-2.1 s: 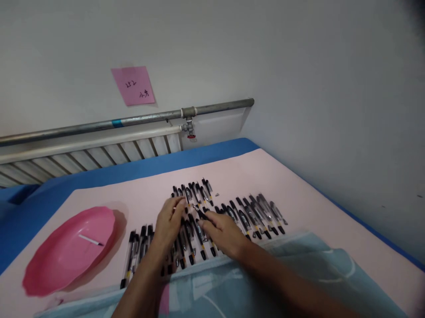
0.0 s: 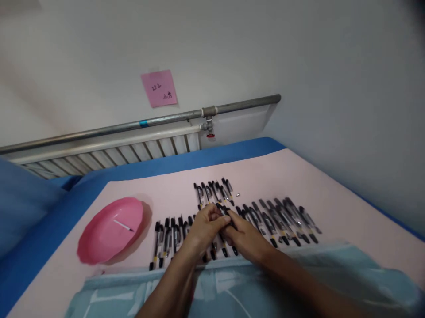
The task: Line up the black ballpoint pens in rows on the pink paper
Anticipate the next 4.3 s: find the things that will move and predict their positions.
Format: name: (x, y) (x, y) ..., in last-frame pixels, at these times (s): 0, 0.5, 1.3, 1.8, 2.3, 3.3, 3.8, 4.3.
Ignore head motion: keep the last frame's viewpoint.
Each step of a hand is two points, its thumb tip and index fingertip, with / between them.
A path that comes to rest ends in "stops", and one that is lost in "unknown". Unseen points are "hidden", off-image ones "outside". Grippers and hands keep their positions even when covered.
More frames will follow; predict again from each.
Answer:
black ballpoint pen: (222, 215) (173, 188) (120, 235) stops
black ballpoint pen: hidden hidden hidden (192, 191) (250, 199) (244, 203) (233, 214) (232, 216)
thin black ink refill: hidden hidden hidden hidden hidden (187, 195) (198, 189) (203, 190)
left hand: (231, 216)/(221, 218) (179, 189)/(178, 180) (186, 198)/(184, 196) (190, 198)/(189, 200) (223, 207)/(224, 206) (184, 203)/(185, 200) (204, 194)/(203, 192) (212, 195)/(208, 193)
right hand: (223, 223)/(218, 221) (221, 220)/(217, 204) (221, 228)/(214, 222) (223, 225)/(216, 221) (249, 192)/(242, 197) (239, 197)/(236, 204) (226, 213)/(223, 219) (225, 216)/(220, 220)

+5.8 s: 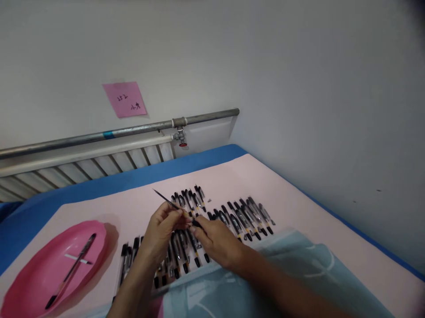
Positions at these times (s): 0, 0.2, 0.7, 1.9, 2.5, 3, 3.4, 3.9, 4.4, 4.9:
black ballpoint pen: (199, 224) (198, 225) (199, 225) (206, 219) (203, 227) stops
left hand: (183, 209)/(182, 210) (183, 209)/(184, 210) (187, 213)/(188, 213) (171, 212)/(175, 208) (180, 212)/(179, 211) (184, 219)/(185, 218) (188, 218)/(190, 217) (194, 215)/(193, 217) stops

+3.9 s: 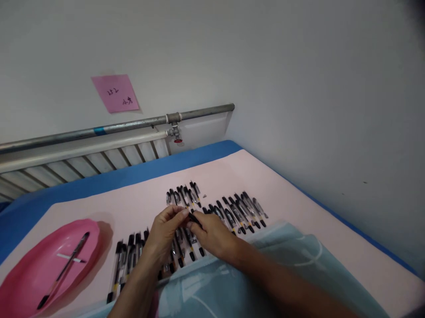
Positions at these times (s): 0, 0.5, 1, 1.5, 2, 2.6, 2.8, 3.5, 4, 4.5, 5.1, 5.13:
black ballpoint pen: (195, 221) (195, 221) (195, 221) (195, 222) (194, 222) (200, 243) (203, 231) (213, 216) (189, 225) (186, 228) stops
clear and black pen cap: hidden hidden hidden hidden hidden hidden hidden (166, 198) (166, 212) stops
left hand: (188, 210)/(188, 212) (188, 209)/(188, 214) (189, 211)/(190, 212) (189, 212)/(190, 208) (187, 213)/(188, 217) (185, 217)/(186, 216) (164, 204)/(167, 202) (170, 199)/(167, 200) (171, 214)/(168, 215) (173, 217)/(169, 219) stops
right hand: (190, 222)/(186, 222) (191, 223)/(186, 225) (191, 223)/(186, 225) (189, 224)/(187, 228) (188, 227)/(190, 235) (184, 237)/(187, 251) (189, 218)/(190, 226) (201, 203)/(201, 209) (188, 233)/(188, 240) (185, 234)/(182, 239) stops

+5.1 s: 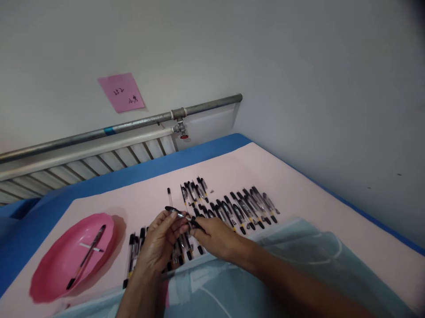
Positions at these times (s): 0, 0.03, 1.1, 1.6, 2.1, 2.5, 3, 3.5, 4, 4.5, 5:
black ballpoint pen: (193, 223) (193, 223) (86, 214) (84, 253) stops
black ballpoint pen: (170, 198) (170, 198) (170, 198) (170, 198) (171, 186) (212, 166) (211, 164) (183, 198) (184, 197) (183, 197) (189, 186)
thin black ink refill: hidden hidden hidden hidden hidden hidden (182, 188) (158, 185) (160, 184) (161, 184) (174, 174)
left hand: (178, 213)/(175, 215) (179, 213)/(176, 215) (95, 219)/(94, 212) (144, 204)/(141, 204) (178, 190)/(176, 196) (188, 193)/(185, 195) (183, 195)/(182, 198) (164, 190)/(163, 185) (171, 189)/(167, 186) (173, 188)/(168, 187) (178, 187)/(178, 185)
right hand: (193, 229)/(191, 233) (193, 229)/(191, 233) (197, 225)/(194, 208) (201, 160)/(196, 158) (200, 169)/(198, 169) (210, 160)/(209, 165) (211, 159)/(211, 165) (182, 198)/(180, 203) (181, 197)/(180, 201) (181, 197)/(179, 198) (185, 187)/(186, 192)

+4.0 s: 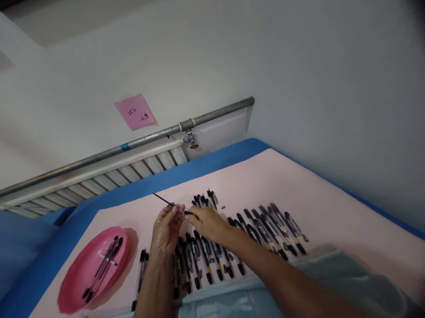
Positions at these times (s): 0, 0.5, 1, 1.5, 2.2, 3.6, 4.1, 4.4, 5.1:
black ballpoint pen: (192, 214) (191, 215) (197, 204) (208, 196) (202, 201) (190, 216) (191, 214) stops
thin black ink refill: (166, 202) (167, 202) (180, 192) hidden hidden hidden hidden hidden hidden
left hand: (177, 207)/(174, 204) (179, 207)/(174, 204) (183, 206)/(184, 203) (201, 221)/(202, 218) (183, 214)/(180, 213) (181, 209)/(182, 210) (182, 207)/(182, 203) (184, 207)/(184, 210) (181, 205)/(185, 206)
right hand: (187, 215)/(187, 219) (188, 216)/(186, 216) (191, 206)/(192, 210) (200, 194)/(204, 202) (195, 202)/(199, 209) (184, 218)/(187, 227) (185, 216)/(186, 221) (185, 216)/(186, 220) (185, 214)/(185, 217)

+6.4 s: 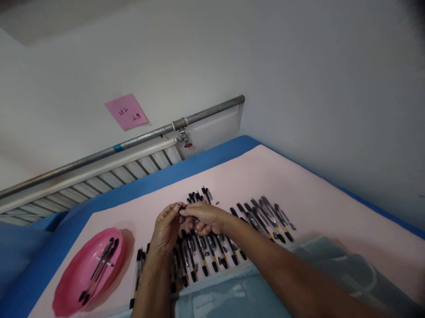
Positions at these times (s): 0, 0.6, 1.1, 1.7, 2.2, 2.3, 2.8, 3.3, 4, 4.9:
black ballpoint pen: (194, 217) (210, 194) (192, 201) (185, 209) (190, 208) (188, 207) (143, 228) (103, 247) (101, 264) (101, 264)
black ballpoint pen: hidden hidden hidden hidden hidden hidden hidden (191, 207) (190, 209) (209, 180)
clear and black pen cap: hidden (190, 203) (167, 202) (165, 203) (183, 203) hidden hidden hidden hidden hidden
left hand: (180, 206)/(182, 205) (194, 210)/(194, 206) (170, 202)/(168, 199) (164, 200)/(164, 197) (187, 202)/(186, 209) (193, 205)/(193, 207) unknown
right hand: (180, 212)/(183, 221) (201, 183)/(201, 190) (188, 202)/(188, 209) (182, 214)/(182, 219) (186, 217)/(183, 206) (187, 217)/(183, 206) (182, 209)/(181, 203) (199, 189)/(198, 187) (205, 186)/(202, 184) (204, 182)/(204, 186)

